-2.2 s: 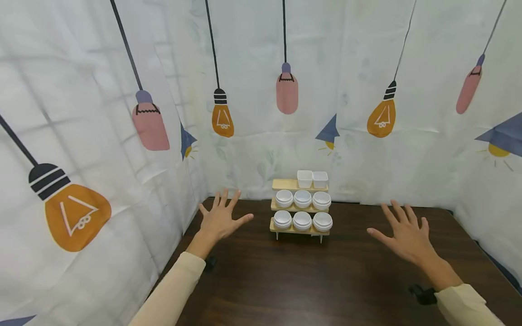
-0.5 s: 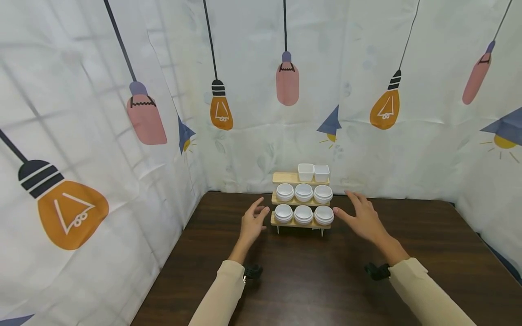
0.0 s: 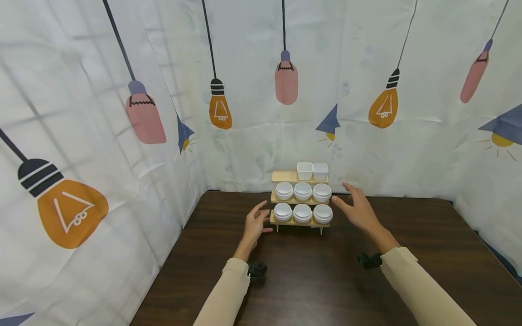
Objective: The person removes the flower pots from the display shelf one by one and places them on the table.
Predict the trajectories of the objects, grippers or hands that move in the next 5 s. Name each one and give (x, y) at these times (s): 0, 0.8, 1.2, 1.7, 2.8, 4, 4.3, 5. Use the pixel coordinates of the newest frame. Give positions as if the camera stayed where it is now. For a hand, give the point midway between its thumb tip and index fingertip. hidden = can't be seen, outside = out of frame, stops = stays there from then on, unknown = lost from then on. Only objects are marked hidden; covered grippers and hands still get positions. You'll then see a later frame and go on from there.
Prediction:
small white square flower pot: (320, 171) (320, 171) (320, 171) (320, 171) (319, 171) (321, 172) (323, 172) (330, 173)
right hand: (333, 190) (328, 178) (325, 176) (321, 174) (315, 170) (317, 171) (320, 170) (327, 171)

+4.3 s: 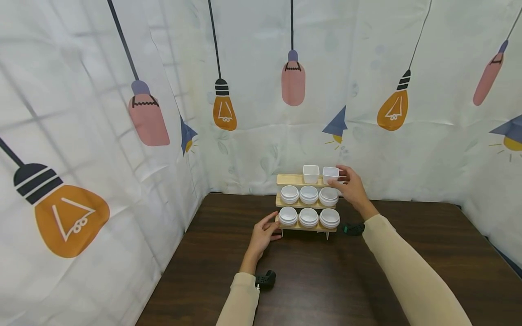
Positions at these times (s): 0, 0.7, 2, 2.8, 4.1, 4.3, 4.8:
small white square flower pot: (330, 175) (338, 176) (348, 186) (350, 195) (354, 208) stops
right hand: (327, 173) (334, 174) (344, 185) (346, 194) (350, 207) stops

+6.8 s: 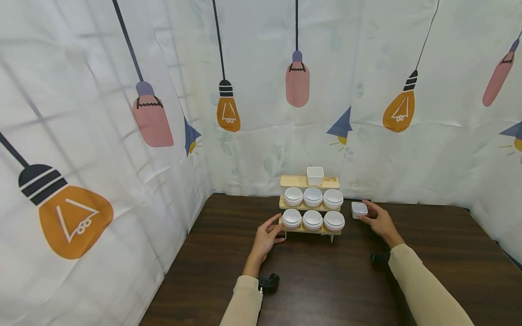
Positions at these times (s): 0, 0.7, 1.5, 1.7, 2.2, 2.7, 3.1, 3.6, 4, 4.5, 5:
right hand: (356, 210) (356, 210) (357, 209) (358, 209) (359, 210) (366, 214) (366, 216) (352, 196) (337, 181) (324, 173) (316, 171)

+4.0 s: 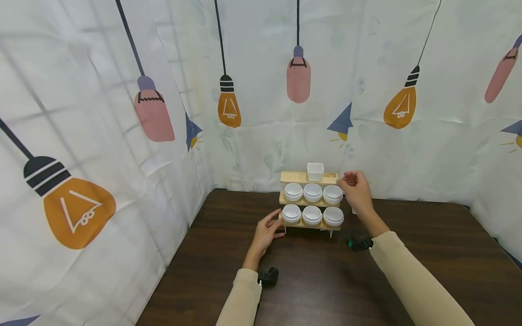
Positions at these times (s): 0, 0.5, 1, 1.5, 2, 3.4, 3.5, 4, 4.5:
right hand: (336, 178) (324, 169) (316, 167) stops

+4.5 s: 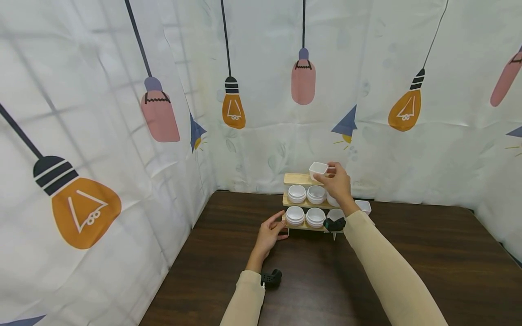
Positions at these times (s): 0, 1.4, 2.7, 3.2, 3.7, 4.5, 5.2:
small white square flower pot: (319, 170) (340, 167) (357, 179) (359, 183) (363, 189) (370, 196) (376, 201)
right hand: (316, 170) (337, 168) (355, 179) (358, 183) (362, 190) (369, 197) (376, 202)

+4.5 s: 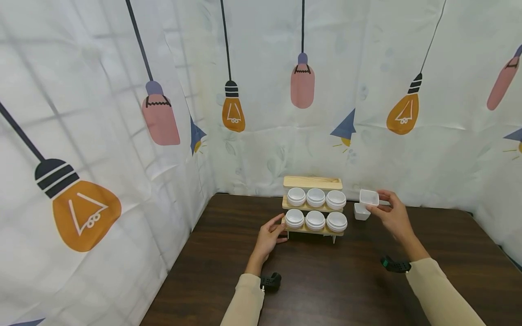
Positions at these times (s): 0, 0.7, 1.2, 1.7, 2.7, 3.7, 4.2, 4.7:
small white square flower pot: (369, 198) (375, 204) (379, 208) (382, 212) (382, 218) (382, 215) stops
right hand: (368, 200) (375, 205) (378, 208) (381, 213) (381, 219) (382, 217) stops

